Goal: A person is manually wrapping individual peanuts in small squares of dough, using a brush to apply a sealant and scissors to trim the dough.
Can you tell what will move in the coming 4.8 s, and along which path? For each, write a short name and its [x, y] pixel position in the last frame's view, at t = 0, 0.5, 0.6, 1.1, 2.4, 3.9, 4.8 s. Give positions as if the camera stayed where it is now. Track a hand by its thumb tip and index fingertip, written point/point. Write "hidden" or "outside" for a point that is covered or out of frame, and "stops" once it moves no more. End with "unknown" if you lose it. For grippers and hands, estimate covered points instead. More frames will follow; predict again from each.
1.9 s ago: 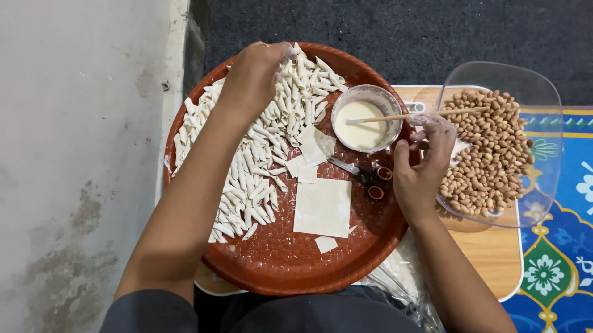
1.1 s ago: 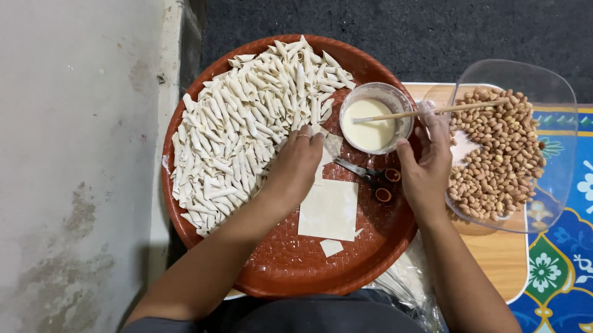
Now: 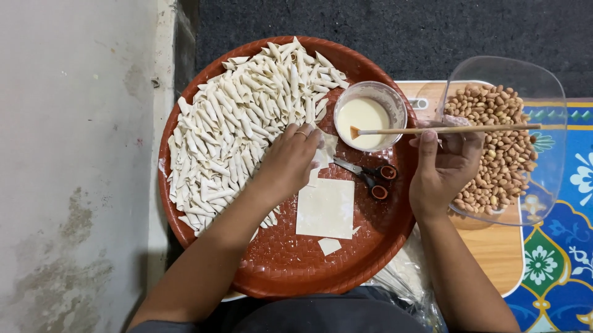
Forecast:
wooden-handled brush: [445, 130] [444, 129] [439, 127] [450, 140] [432, 170] [440, 175] [419, 90]
small dough square wrapper: [322, 142] [325, 142] [333, 135] [339, 106] [351, 120] [343, 110] [337, 114]
left hand: [311, 164]/[317, 136] [327, 143]/[326, 132] [329, 137]/[328, 126] [334, 118]/[331, 109] [346, 132]/[342, 118] [341, 129]/[335, 120] [336, 126]/[333, 122]
right hand: [430, 128]/[454, 120] [433, 128]/[461, 115] [424, 129]/[457, 111] [447, 134]/[474, 143] [425, 156]/[447, 160] [436, 161]/[469, 164] [450, 138]/[453, 126]

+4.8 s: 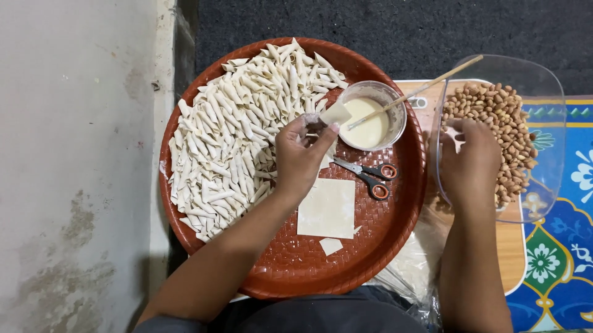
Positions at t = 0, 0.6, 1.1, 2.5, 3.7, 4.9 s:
small dough square wrapper: [335, 116] [339, 118] [340, 120] [343, 122] [359, 149] [369, 151]
left hand: [334, 128]/[331, 124] [337, 133]/[326, 125] [341, 135]/[334, 126] [343, 137]/[336, 126] [360, 154]/[353, 139] [366, 154]/[364, 149]
right hand: [447, 139]/[450, 127] [451, 143]/[450, 144] [463, 124]/[469, 120] [445, 144]/[445, 132] [376, 146]/[374, 148] [384, 142]/[382, 150]

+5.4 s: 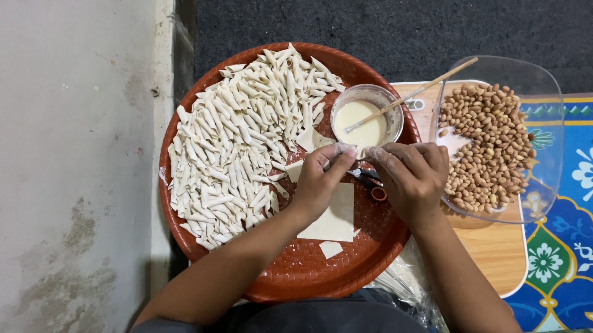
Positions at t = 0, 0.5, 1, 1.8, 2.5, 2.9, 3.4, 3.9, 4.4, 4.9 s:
small dough square wrapper: [359, 153] [364, 151] [363, 153] [361, 150] [367, 149] [365, 150] [361, 152] [350, 139] [302, 95] [311, 68]
left hand: [358, 149]/[355, 169] [358, 153]/[354, 176] [360, 163]/[361, 170] [356, 159]/[358, 169] [365, 164]/[354, 175] [365, 160]/[358, 165] [368, 161]/[353, 165] [360, 152]/[344, 155] [302, 103]/[297, 97] [303, 86]/[308, 87]
right hand: [375, 148]/[377, 152] [378, 151]/[376, 155] [378, 150]/[383, 156] [378, 149]/[378, 156] [376, 147]/[381, 147] [372, 151]/[372, 152] [376, 161]/[366, 159] [372, 167]/[362, 161] [378, 138]/[392, 104] [374, 138]/[387, 108]

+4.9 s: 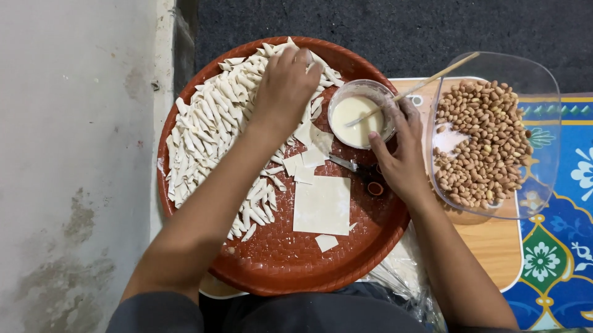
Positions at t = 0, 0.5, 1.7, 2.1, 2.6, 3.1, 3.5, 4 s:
wooden-handled brush: [412, 89] [421, 127] [427, 160] [430, 161] [436, 170] [449, 176] [451, 178] [448, 170]
small dough square wrapper: [320, 141] [319, 143] [344, 126] [344, 124] [344, 123] [345, 117] stops
left hand: [302, 81]/[307, 82] [305, 165]/[306, 152] [342, 136]/[341, 128] [342, 137]/[340, 128] [343, 130]/[335, 123] [339, 127]/[334, 119] [338, 132]/[336, 122] [338, 127]/[333, 118]
right hand: [372, 133]/[386, 103] [385, 131]/[413, 131] [407, 142]/[424, 146] [412, 143]/[435, 145] [413, 140]/[430, 150] [427, 148]/[445, 156] [428, 152]/[450, 154] [427, 146]/[445, 153]

